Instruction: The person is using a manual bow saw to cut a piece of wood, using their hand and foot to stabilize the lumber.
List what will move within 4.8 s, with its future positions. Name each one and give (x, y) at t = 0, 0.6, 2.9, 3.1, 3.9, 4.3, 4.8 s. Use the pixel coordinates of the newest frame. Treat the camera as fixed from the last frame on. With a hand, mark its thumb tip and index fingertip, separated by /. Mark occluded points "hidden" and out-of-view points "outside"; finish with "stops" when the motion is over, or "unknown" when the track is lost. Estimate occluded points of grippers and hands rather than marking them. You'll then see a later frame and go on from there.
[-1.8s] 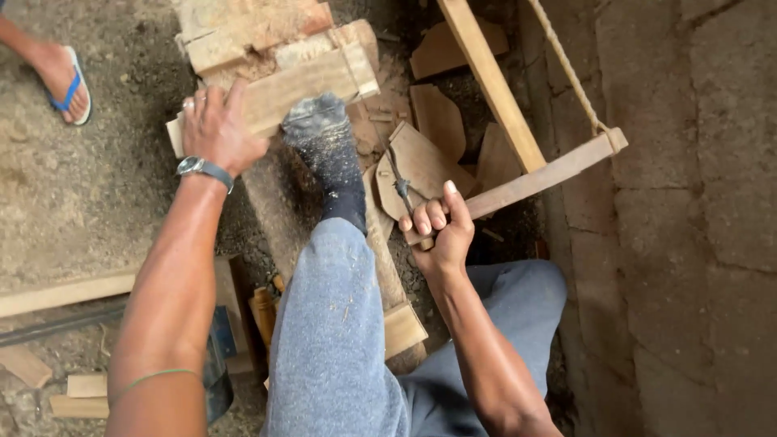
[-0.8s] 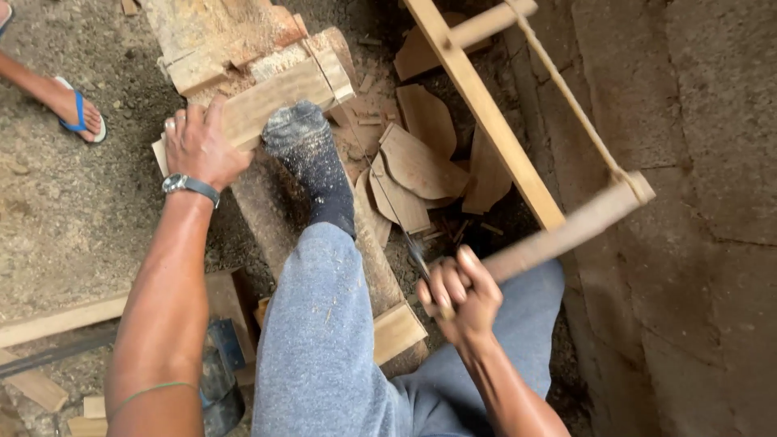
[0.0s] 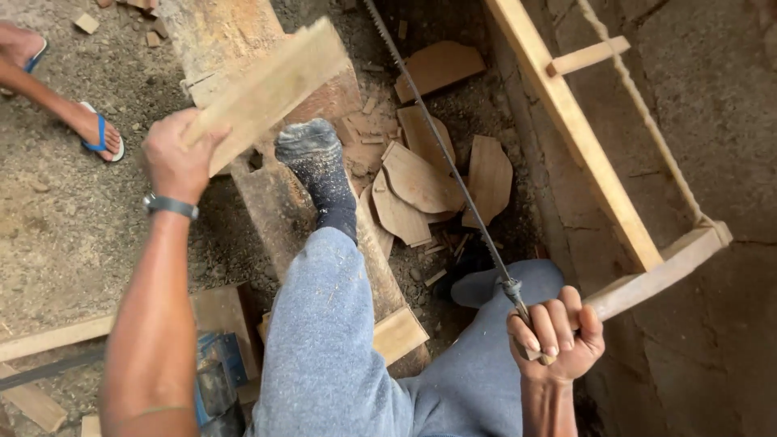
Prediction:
wooden bow saw: (575, 129) (551, 105) (503, 115) (497, 127) (460, 96) (478, 111) (511, 153)
pale wooden plank with tenon ends: (261, 95) (278, 135) (239, 130) (246, 131) (264, 144) (270, 138) (277, 132)
left hand: (222, 125)/(204, 119) (250, 117)/(227, 149) (327, 110)/(306, 105) (323, 109)/(311, 88) (267, 153)/(239, 113) (266, 161)/(234, 122) (273, 163)/(237, 121)
right hand: (589, 304)/(583, 325) (576, 279)/(569, 299) (441, 190)/(450, 212) (463, 233)/(468, 258) (467, 220)/(459, 244) (478, 232)/(467, 257) (522, 310)/(508, 334)

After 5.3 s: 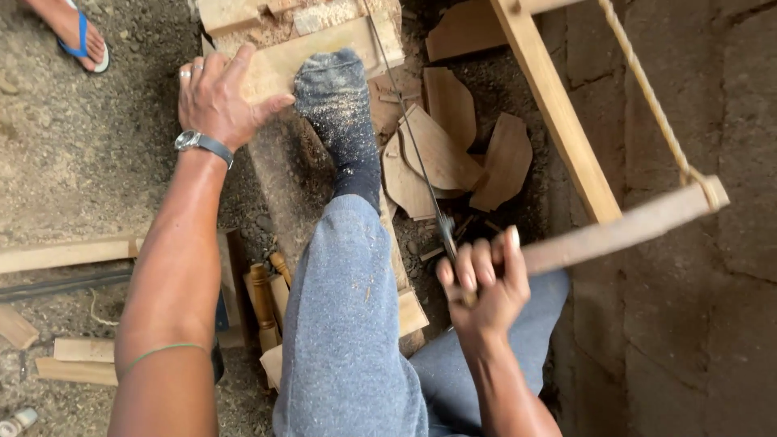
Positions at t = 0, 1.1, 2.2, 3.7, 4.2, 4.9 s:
wooden bow saw: (554, 107) (557, 121) (553, 52) (566, 135) (554, 85) (548, 64)
left hand: (283, 98)/(249, 43) (297, 105)/(257, 43) (290, 96)/(255, 37) (292, 94)/(256, 33) (288, 85)/(247, 28) (289, 91)/(249, 33)
right hand: (517, 234)/(504, 260) (511, 236)/(501, 274) (483, 127)/(475, 156) (516, 284)/(512, 313) (487, 186)/(479, 214) (472, 127)/(466, 150)

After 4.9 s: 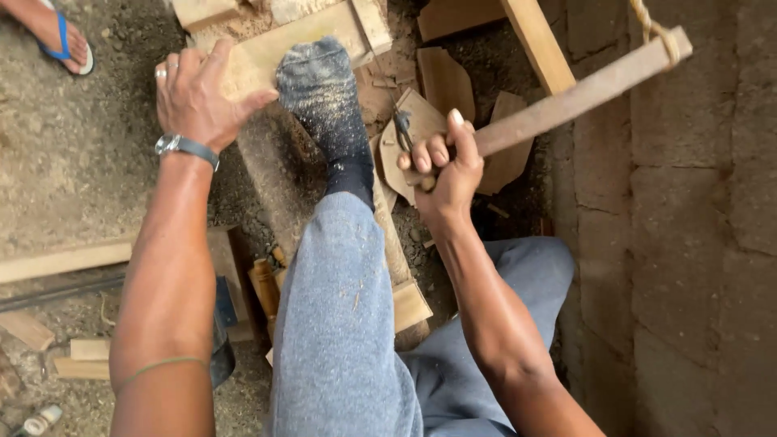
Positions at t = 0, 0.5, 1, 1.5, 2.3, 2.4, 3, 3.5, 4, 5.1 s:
wooden bow saw: (537, 44) (557, 120) (572, 65) (690, 90) (597, 105) (597, 105) (567, 82) (527, 34) (581, 114) (563, 46)
pale wooden plank with tenon ends: (279, 56) (281, 60) (285, 65) (276, 31) (265, 46) (266, 44) (271, 52) (262, 54) (276, 54) (273, 56)
left hand: (271, 93)/(227, 35) (271, 94)/(232, 38) (262, 58)/(237, 50) (263, 45)/(232, 40) (341, 10)/(343, 7) (337, 5)/(338, 11) (339, 10)/(333, 15) (338, 14)/(333, 24) (349, 11)/(344, 23) (346, 19)/(331, 11)
right hand: (460, 116)/(456, 141) (509, 273)/(510, 299) (541, 209)/(539, 224) (606, 281)/(602, 299) (524, 298)/(529, 310) (521, 305)/(527, 314) (489, 242)/(495, 251) (467, 149)/(460, 181) (519, 273)/(518, 304) (465, 127)/(465, 153)

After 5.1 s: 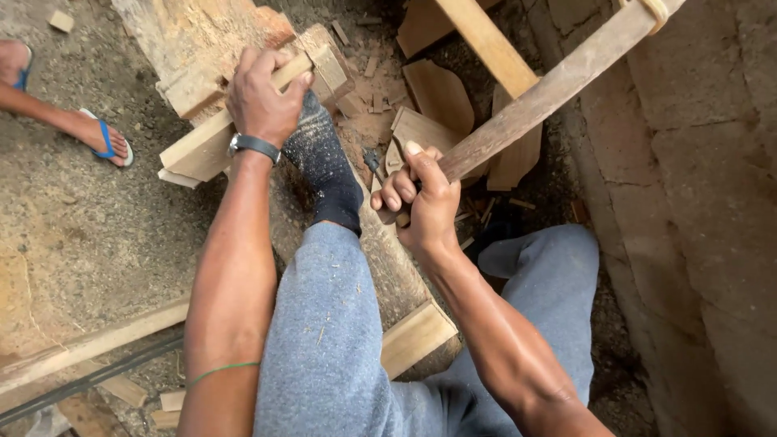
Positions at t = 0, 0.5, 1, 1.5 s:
wooden bow saw: (488, 46) (549, 118) (498, 52) (486, 36)
right hand: (416, 147)/(423, 172) (503, 276)/(517, 309) (411, 134)/(419, 161) (390, 87)/(398, 120)

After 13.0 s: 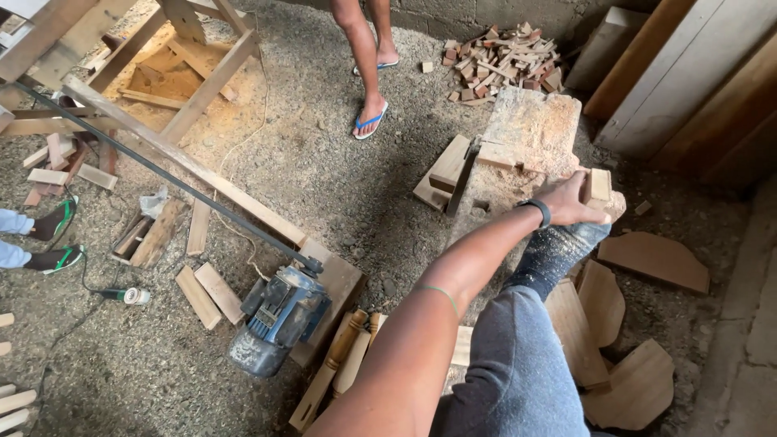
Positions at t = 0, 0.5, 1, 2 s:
pale wooden plank with tenon ends: (599, 192) (562, 192) (559, 187) (553, 187)
left hand: (604, 220)/(589, 179) (579, 215)/(552, 173) (565, 212)/(555, 168) (546, 212)/(564, 159)

